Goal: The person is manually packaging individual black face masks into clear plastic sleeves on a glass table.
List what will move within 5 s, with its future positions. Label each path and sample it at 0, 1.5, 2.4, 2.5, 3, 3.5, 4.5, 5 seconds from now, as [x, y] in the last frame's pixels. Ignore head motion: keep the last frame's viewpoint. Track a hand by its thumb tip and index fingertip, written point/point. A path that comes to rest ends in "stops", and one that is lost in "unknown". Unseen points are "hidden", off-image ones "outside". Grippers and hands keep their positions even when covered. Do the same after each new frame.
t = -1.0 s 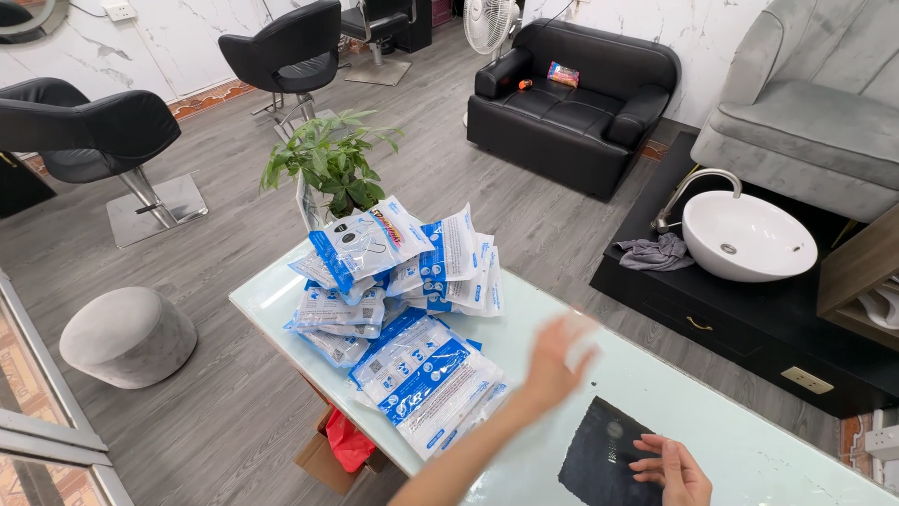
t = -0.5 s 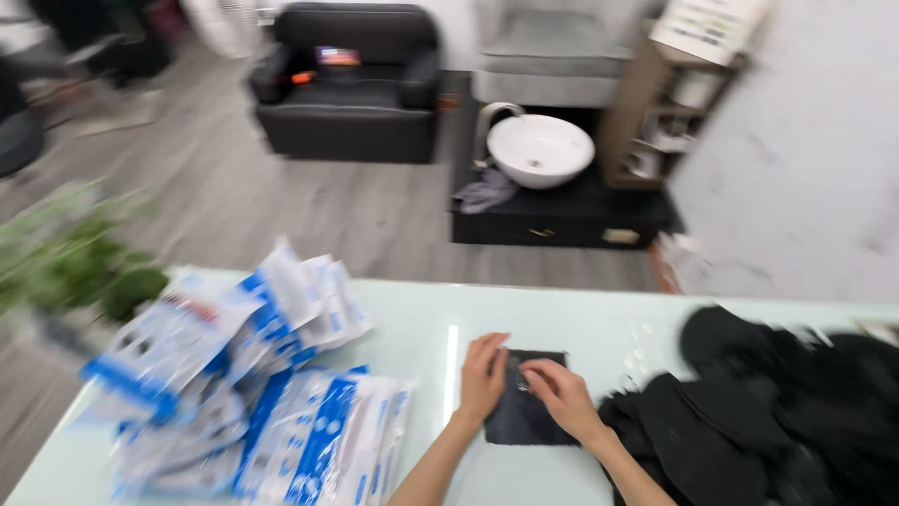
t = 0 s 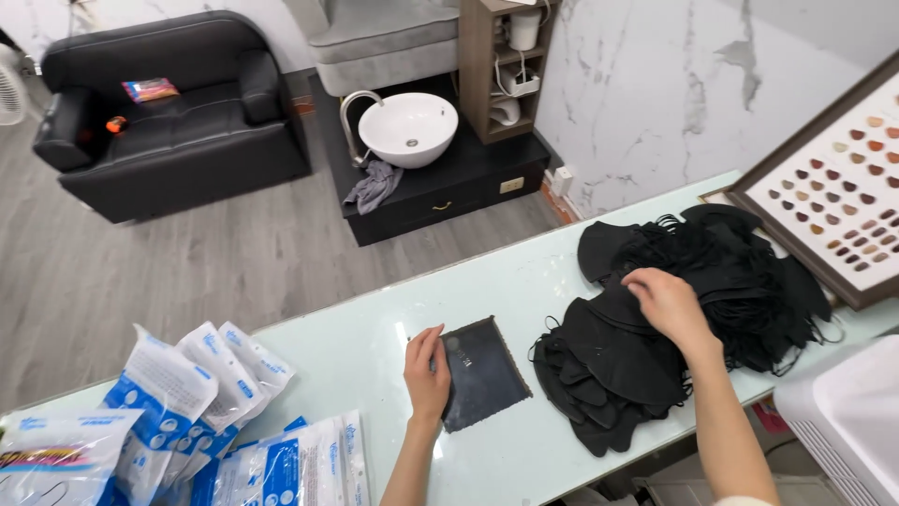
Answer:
black face mask: [625, 306] [434, 343] [430, 341] [430, 341] [426, 337] hidden hidden hidden
black face mask: hidden [628, 311] [629, 319] [629, 318] [539, 296] [432, 337] [427, 346] [427, 337]
left hand: [437, 344]/[442, 327] [433, 336]/[431, 327] [435, 339]/[434, 330] [436, 339]/[436, 329] [433, 336]/[432, 329] [365, 349]/[413, 326] [445, 345]/[450, 336] [440, 347]/[429, 327]
right hand: [634, 286]/[624, 284] [462, 321]/[465, 313] [614, 306]/[593, 297] [611, 308]/[599, 299] [556, 278]/[562, 269] [473, 312]/[476, 311] [458, 325]/[456, 321] [502, 295]/[493, 283]

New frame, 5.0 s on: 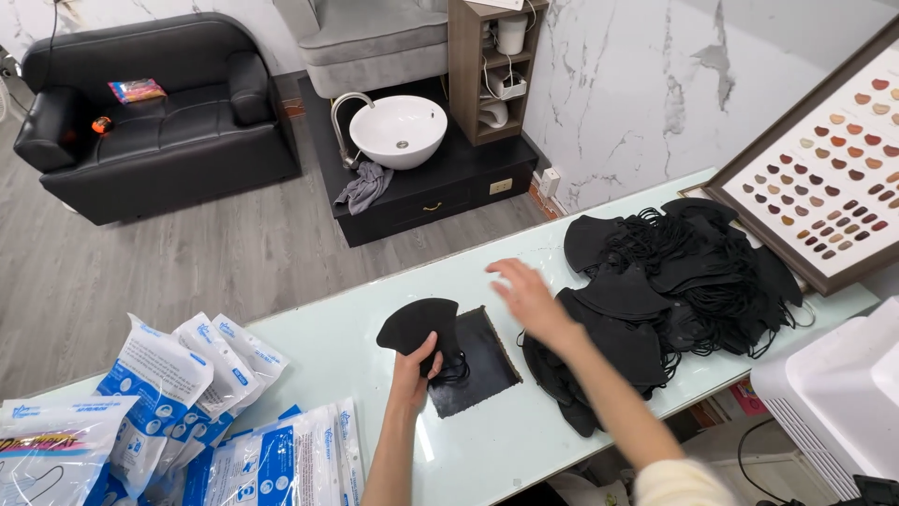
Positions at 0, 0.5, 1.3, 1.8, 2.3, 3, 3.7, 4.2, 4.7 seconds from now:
black face mask: [622, 294] [622, 297] [618, 301] [490, 280] [413, 326] [415, 329] [419, 325] stops
left hand: [433, 335]/[422, 317] [433, 333]/[420, 313] [435, 335]/[424, 314] [416, 325]/[422, 314] [402, 326]/[409, 312] [437, 335]/[428, 324] [426, 332]/[419, 318] stops
right hand: [494, 282]/[485, 270] [617, 287]/[588, 289] [595, 300]/[583, 293] [517, 253]/[520, 247] [446, 302]/[450, 301] [434, 310]/[424, 300] [596, 296]/[577, 288] [595, 307]/[574, 302] [580, 303]/[581, 298]

